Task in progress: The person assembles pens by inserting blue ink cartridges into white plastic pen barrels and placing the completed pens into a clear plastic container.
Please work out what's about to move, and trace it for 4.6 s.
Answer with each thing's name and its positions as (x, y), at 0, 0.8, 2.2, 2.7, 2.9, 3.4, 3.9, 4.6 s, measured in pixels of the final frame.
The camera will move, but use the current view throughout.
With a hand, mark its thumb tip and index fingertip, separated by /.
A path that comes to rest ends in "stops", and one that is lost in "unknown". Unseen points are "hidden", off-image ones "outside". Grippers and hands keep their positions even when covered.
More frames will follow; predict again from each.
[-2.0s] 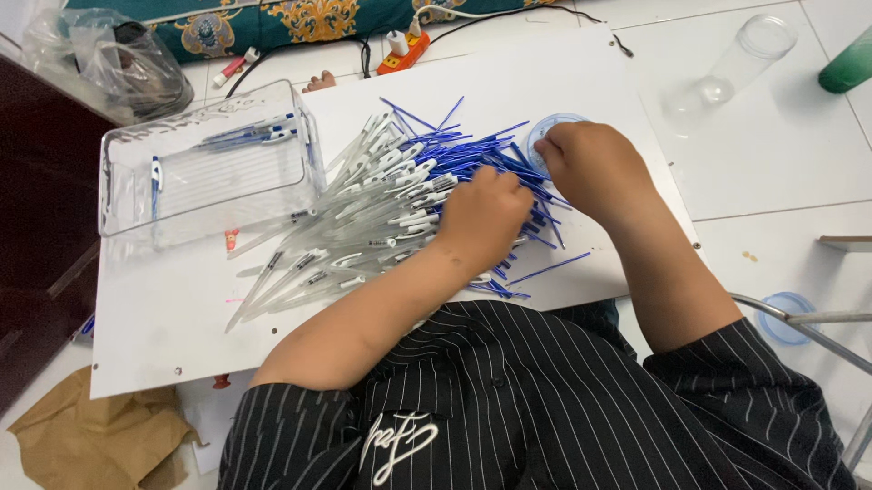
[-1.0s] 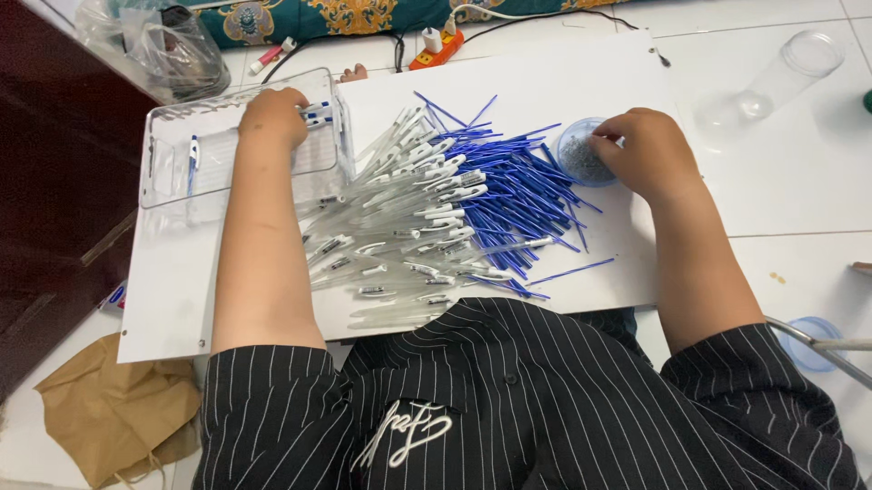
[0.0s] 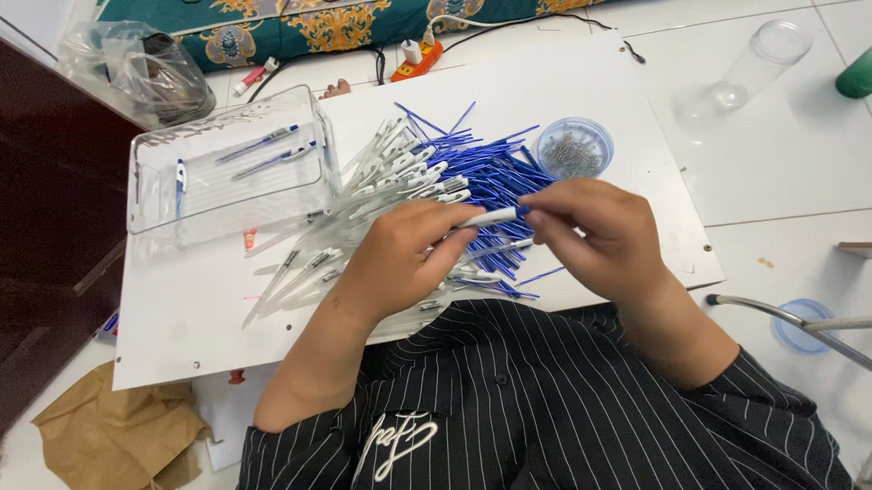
white and clear pen: (474, 222) (497, 248) (429, 205) (473, 207) (480, 205) (495, 195) (521, 191) (422, 166)
blue pen plunger: hidden hidden hidden (546, 150) (524, 155) hidden hidden hidden
left hand: (471, 234)/(486, 215) (486, 259)/(501, 246) (437, 215)/(440, 203) (470, 216)/(477, 209) (473, 215)/(475, 210) (488, 207)/(490, 190) (496, 190)/(505, 192) (406, 177)/(418, 164)
right hand: (533, 214)/(521, 202) (545, 231)/(534, 236) (574, 150)/(557, 175) (570, 148)/(567, 143) (532, 167)/(529, 154) (529, 170)/(514, 181) (532, 180)/(518, 191) (570, 156)/(571, 143)

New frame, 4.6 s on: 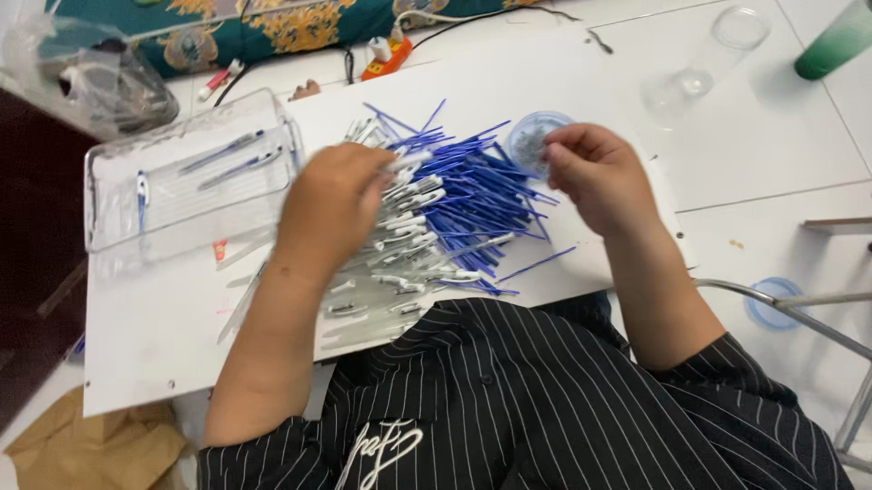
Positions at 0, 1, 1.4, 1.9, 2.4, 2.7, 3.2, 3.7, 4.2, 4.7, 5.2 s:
white and clear pen: (398, 165) (369, 181) hidden hidden hidden hidden hidden hidden hidden hidden hidden
white and clear pen: (243, 169) (243, 169) (243, 169) (215, 143) (422, 223) (439, 230) (455, 232) (383, 188) (411, 203) (379, 189) (362, 187)
blue pen plunger: hidden hidden hidden hidden hidden hidden (506, 222) (524, 152) (501, 156) (501, 156) hidden
thin blue ink cartridge: hidden hidden hidden hidden hidden hidden hidden hidden hidden (480, 180) (510, 197)
left hand: (383, 177)/(394, 162) (372, 206)/(371, 185) (222, 133)/(229, 131) (196, 156)/(203, 155) (423, 232)/(437, 209) (436, 238)/(449, 218) (441, 239)/(456, 223) (390, 209)/(403, 191) (408, 210)/(419, 193) (382, 210)/(392, 195) (369, 207)/(377, 190)
right hand: (547, 148)/(547, 135) (547, 138)/(545, 131) (563, 122)/(559, 124) (574, 114)/(567, 112) (504, 209)/(492, 195) (501, 222)/(490, 207) (515, 212)/(509, 218) (565, 146)/(554, 167) (493, 195)/(490, 169) (521, 178)/(515, 170) (543, 191)/(538, 183)

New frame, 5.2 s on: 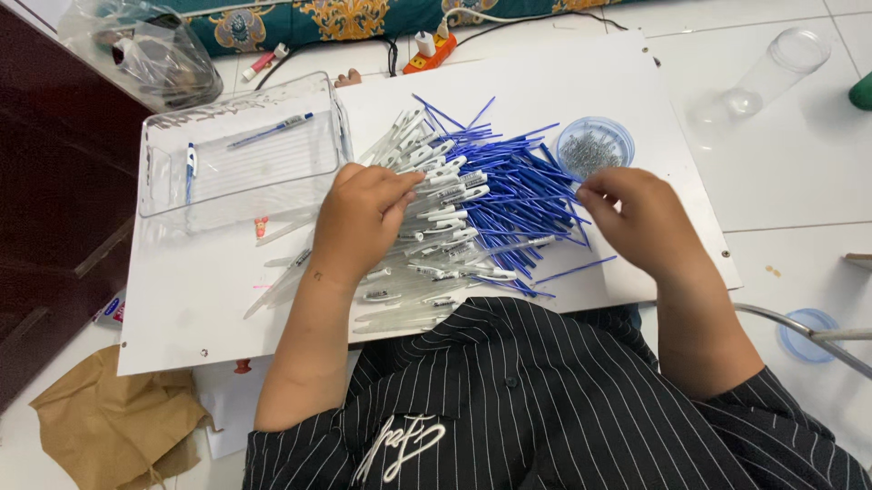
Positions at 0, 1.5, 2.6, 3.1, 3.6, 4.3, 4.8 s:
white and clear pen: (416, 174) (520, 194) (404, 186) hidden hidden hidden hidden
white and clear pen: (271, 131) (271, 131) (271, 131) (271, 131) (314, 138) (537, 212) (546, 235)
left hand: (412, 196)/(422, 180) (512, 175)/(508, 193) (401, 200)/(410, 187) (301, 115)/(297, 110) (307, 143)/(304, 128) (500, 220)/(511, 209) (504, 243)/(516, 231)
right hand: (586, 195)/(581, 188) (539, 177)/(525, 198) (594, 136)/(587, 129) (585, 150)/(581, 145) (590, 158)/(588, 151) (550, 215)/(540, 206) (544, 240)/(534, 235)

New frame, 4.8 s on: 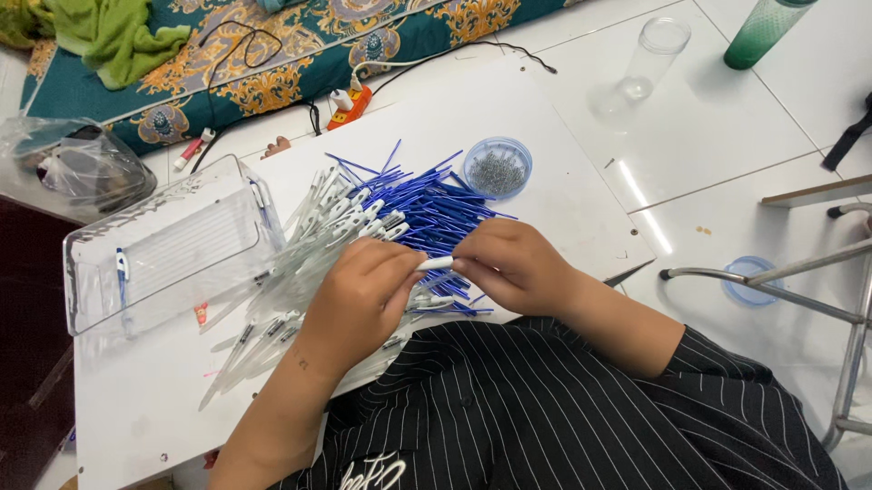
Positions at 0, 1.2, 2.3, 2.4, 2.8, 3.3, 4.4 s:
white and clear pen: (425, 265) (419, 222) (346, 211) (341, 211) (343, 203) (418, 205) (357, 252)
left hand: (421, 274)/(428, 260) (415, 223)/(427, 216) (369, 217)/(376, 196) (358, 223)/(370, 192) (369, 222)/(373, 182) (406, 203)/(425, 207) (365, 262)/(374, 244)
right hand: (456, 262)/(447, 260) (451, 193)/(437, 202) (476, 151)/(467, 166) (468, 160)/(464, 170) (446, 208)/(443, 193) (453, 171)/(446, 193) (490, 157)/(493, 148)

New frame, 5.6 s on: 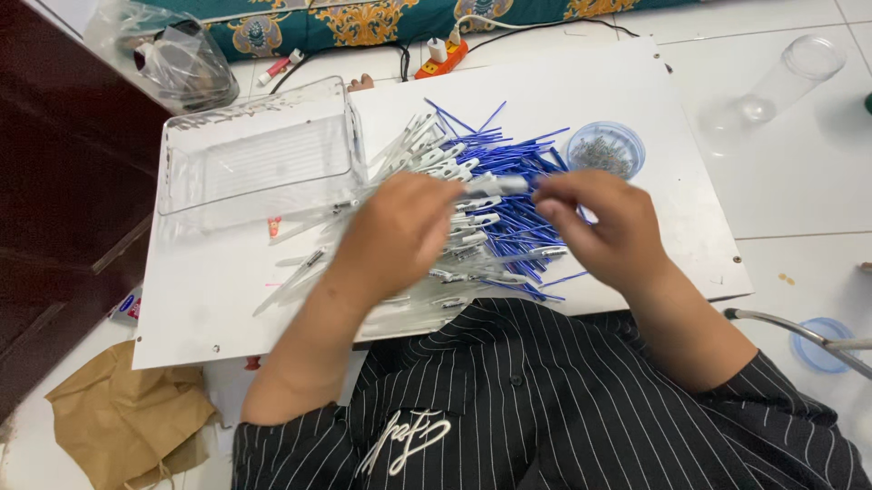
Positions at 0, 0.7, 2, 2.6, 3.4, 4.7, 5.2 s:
white and clear pen: (477, 188) (491, 234) (475, 225) (447, 203) (509, 198) (469, 205) (450, 187)
blue pen plunger: hidden hidden (540, 220) (551, 196) hidden hidden hidden
thin blue ink cartridge: hidden hidden hidden hidden hidden (534, 194) (540, 173)
left hand: (441, 214)/(467, 189) (479, 240)/(488, 228) (466, 238)/(475, 228) (443, 213)/(449, 196) (488, 188)/(498, 194) (481, 215)/(486, 206) (454, 200)/(460, 187)
right hand: (543, 200)/(534, 187) (554, 226)/(539, 247) (545, 223)/(530, 210) (543, 200)/(535, 184) (548, 177)/(527, 190) (555, 190)/(555, 176) (566, 179)/(562, 165)

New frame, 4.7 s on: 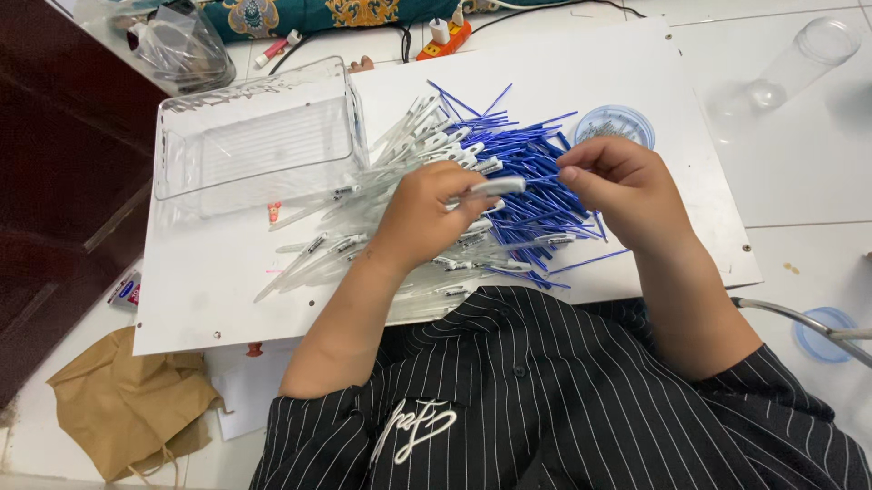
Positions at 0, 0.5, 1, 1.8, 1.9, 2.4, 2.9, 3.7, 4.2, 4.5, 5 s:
white and clear pen: (480, 191) (457, 172) (505, 204) (449, 171) (450, 175) hidden hidden hidden hidden hidden hidden
white and clear pen: hidden hidden hidden hidden hidden (351, 119) (331, 109) (509, 167) (502, 202) (496, 192) (430, 164)
thin blue ink cartridge: (542, 180) (548, 159) hidden hidden hidden hidden hidden hidden hidden hidden hidden
blue pen plunger: hidden hidden hidden hidden hidden hidden hidden (567, 155) (558, 201) (570, 191) (595, 151)
left hand: (489, 201)/(495, 193) (460, 186)/(467, 173) (511, 213)/(520, 212) (443, 191)/(451, 176) (445, 194)/(453, 178) (348, 146)/(341, 149) (313, 139)/(314, 132) (471, 178)/(490, 161) (480, 202)/(492, 194) (472, 196)/(485, 187) (417, 178)/(431, 166)
right hand: (565, 176)/(564, 161) (575, 165)/(571, 151) (528, 209)/(520, 200) (615, 132)/(615, 127) (614, 138)/(610, 135) (612, 125)/(611, 132) (634, 116)/(627, 124) (575, 152)/(566, 143) (564, 192)/(554, 203) (596, 181)/(584, 212) (633, 145)/(619, 172)

